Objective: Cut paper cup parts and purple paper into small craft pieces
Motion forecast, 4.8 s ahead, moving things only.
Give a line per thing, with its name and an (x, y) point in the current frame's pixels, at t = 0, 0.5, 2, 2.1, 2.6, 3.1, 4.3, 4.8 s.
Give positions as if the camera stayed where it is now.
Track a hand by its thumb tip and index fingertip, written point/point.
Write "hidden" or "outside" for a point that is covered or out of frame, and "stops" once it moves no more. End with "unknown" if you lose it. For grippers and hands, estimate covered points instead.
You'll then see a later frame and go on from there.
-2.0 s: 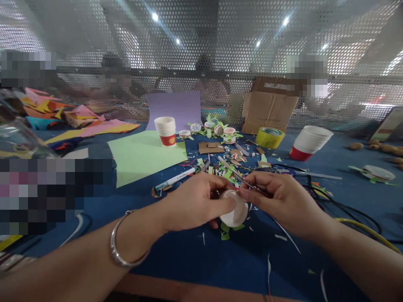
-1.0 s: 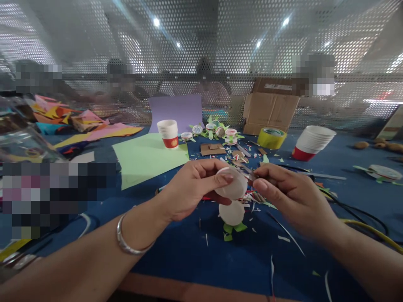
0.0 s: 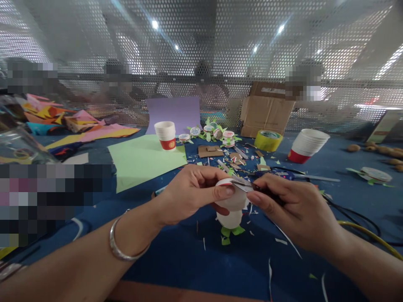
white cut-off paper cup base: (230, 194) (227, 193) (213, 181) (213, 182) (215, 183) (217, 184) (211, 180) (212, 184)
small metal scissors: (251, 186) (253, 174) (245, 183) (244, 184) (244, 185) (245, 187) (243, 191) (243, 189)
left hand: (238, 191)/(237, 193) (238, 189)/(236, 189) (221, 183)/(218, 187) (222, 183)/(218, 187) (221, 184)/(218, 189) (222, 185)/(215, 191) (217, 186)/(223, 185) (218, 191)/(216, 194)
right hand: (248, 194)/(254, 198) (252, 179)/(258, 193) (240, 190)/(247, 196) (240, 192)/(249, 199) (240, 192)/(248, 202) (241, 190)/(255, 206) (239, 197)/(253, 213) (239, 194)/(255, 208)

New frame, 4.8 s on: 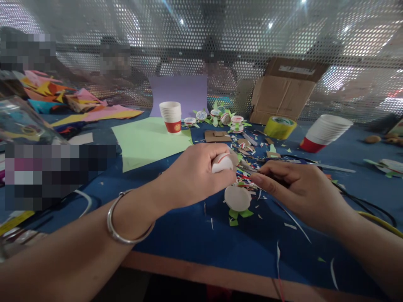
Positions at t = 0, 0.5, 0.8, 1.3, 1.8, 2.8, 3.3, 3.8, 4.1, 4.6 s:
white cut-off paper cup base: (222, 164) (226, 167) (226, 165) (224, 165) (226, 165) (239, 178) (238, 181) (235, 166) (237, 167) (240, 172)
small metal scissors: (254, 171) (255, 171) (256, 171) (257, 172) (261, 164) (260, 164) (264, 157) (259, 162) (260, 162) (259, 167)
left hand: (229, 172)/(226, 175) (228, 174)/(226, 177) (230, 170)/(230, 171) (238, 163)/(236, 167) (239, 156)/(228, 155) (258, 176)/(240, 168) (261, 183)/(249, 176) (248, 160)/(232, 158) (248, 161)/(232, 159) (251, 166)/(232, 164)
right hand: (251, 175)/(266, 191) (252, 176)/(264, 193) (253, 174)/(271, 194) (252, 175)/(273, 195) (256, 172)/(269, 183) (253, 172)/(256, 177) (253, 179)/(255, 183) (255, 168)/(255, 174) (256, 170)/(257, 175) (256, 175)/(259, 180)

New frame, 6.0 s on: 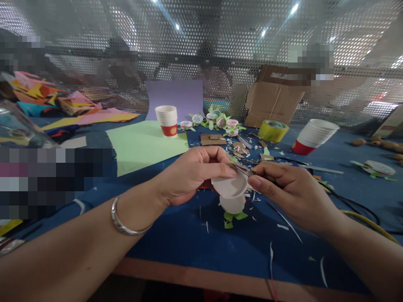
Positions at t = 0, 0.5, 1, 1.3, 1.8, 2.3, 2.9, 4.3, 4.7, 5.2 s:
white cut-off paper cup base: (230, 181) (228, 183) (231, 182) (232, 185) (231, 179) (232, 183) (233, 183) (230, 159) (229, 154) (231, 159)
small metal scissors: (249, 173) (247, 173) (250, 171) (251, 171) (253, 171) (253, 171) (254, 172) (257, 167) stops
left hand: (240, 171)/(227, 170) (238, 172)/(224, 170) (241, 172)/(225, 171) (243, 175)/(244, 181) (235, 150)/(250, 187) (245, 157)/(245, 190) (242, 152)/(248, 191) (242, 169)/(243, 145) (234, 172)/(240, 137) (234, 176)/(248, 141)
right hand: (246, 176)/(256, 192) (246, 178)/(253, 194) (247, 177)/(253, 190) (248, 177)/(254, 188) (251, 178)/(257, 188) (250, 178)/(255, 187) (252, 177)/(255, 187) (254, 172)/(259, 184) (259, 168)/(268, 190) (254, 171)/(271, 194)

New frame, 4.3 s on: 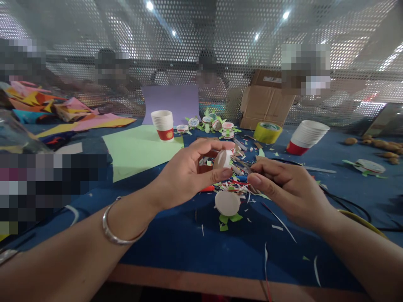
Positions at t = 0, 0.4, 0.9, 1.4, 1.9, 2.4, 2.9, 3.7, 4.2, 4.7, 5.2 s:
white cut-off paper cup base: (222, 163) (221, 157) (223, 163) (223, 160) (224, 163) (222, 159) (214, 160) (225, 180) (223, 178) (222, 173) (225, 180)
left hand: (234, 172)/(235, 148) (226, 176)/(231, 141) (227, 180)/(238, 145) (225, 175)/(243, 148) (228, 182)/(233, 158) (227, 173)/(235, 152) (226, 166)/(222, 164) (243, 186)/(235, 188) (242, 179)/(234, 181) (241, 176)/(227, 173) (244, 184)/(232, 182)
right hand: (246, 175)/(252, 187) (250, 171)/(261, 192) (245, 174)/(263, 195) (244, 183)/(262, 197) (248, 174)/(266, 194) (252, 174)/(267, 194) (245, 177)/(256, 186) (237, 189)/(237, 188) (241, 179)/(244, 182) (240, 178)/(244, 185) (242, 183)/(248, 190)

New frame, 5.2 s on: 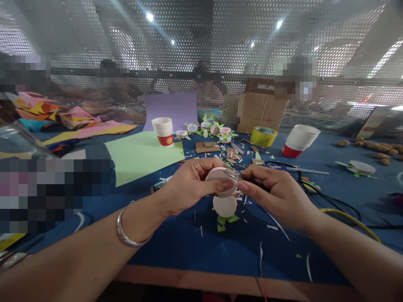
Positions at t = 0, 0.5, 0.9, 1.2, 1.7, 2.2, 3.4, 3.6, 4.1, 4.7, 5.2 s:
white cut-off paper cup base: (221, 182) (224, 185) (226, 186) (227, 183) (220, 180) (222, 185) (224, 192) (218, 182) (219, 179) (217, 182) (215, 172)
left hand: (238, 185)/(228, 184) (243, 192)/(234, 189) (234, 183)/(236, 185) (236, 181)/(233, 185) (230, 172)/(227, 178) (232, 178)/(223, 187) (233, 180)/(230, 192) (228, 173)/(228, 182) (228, 172)/(221, 175) (230, 178)/(221, 179) (226, 168)/(212, 172)
right hand: (236, 185)/(243, 192) (238, 185)/(249, 194) (238, 183)/(248, 193) (240, 180)/(251, 195) (240, 175)/(251, 185) (238, 180)/(247, 191) (240, 182)/(249, 193) (239, 178)/(252, 186) (238, 175)/(250, 185) (237, 182)/(247, 189) (241, 176)/(251, 183)

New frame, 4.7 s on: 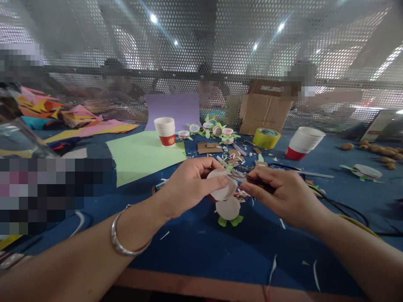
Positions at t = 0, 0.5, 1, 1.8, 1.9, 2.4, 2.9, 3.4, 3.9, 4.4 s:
white cut-off paper cup base: (221, 185) (219, 173) (229, 177) (229, 171) (229, 169) (219, 172) (222, 179) (206, 195) (199, 223) (199, 223)
small metal scissors: (245, 177) (250, 174) (252, 172) (251, 174) (251, 174) (251, 173) (253, 172) (253, 178) (251, 182) (247, 191)
left hand: (235, 180)/(225, 181) (231, 170)/(216, 174) (241, 184)/(224, 176) (242, 176)/(235, 162) (239, 171)/(238, 165) (224, 152)/(232, 173) (229, 163)/(232, 167) (221, 191)/(222, 192) (220, 191)/(209, 199) (211, 196)/(205, 202)
right hand: (242, 184)/(251, 191) (246, 179)/(256, 186) (249, 178)/(256, 183) (246, 182)/(256, 192) (248, 181)/(257, 189) (247, 180)/(258, 188) (248, 176)/(258, 185) (242, 180)/(256, 186) (240, 185)/(258, 192) (242, 194)/(259, 200)

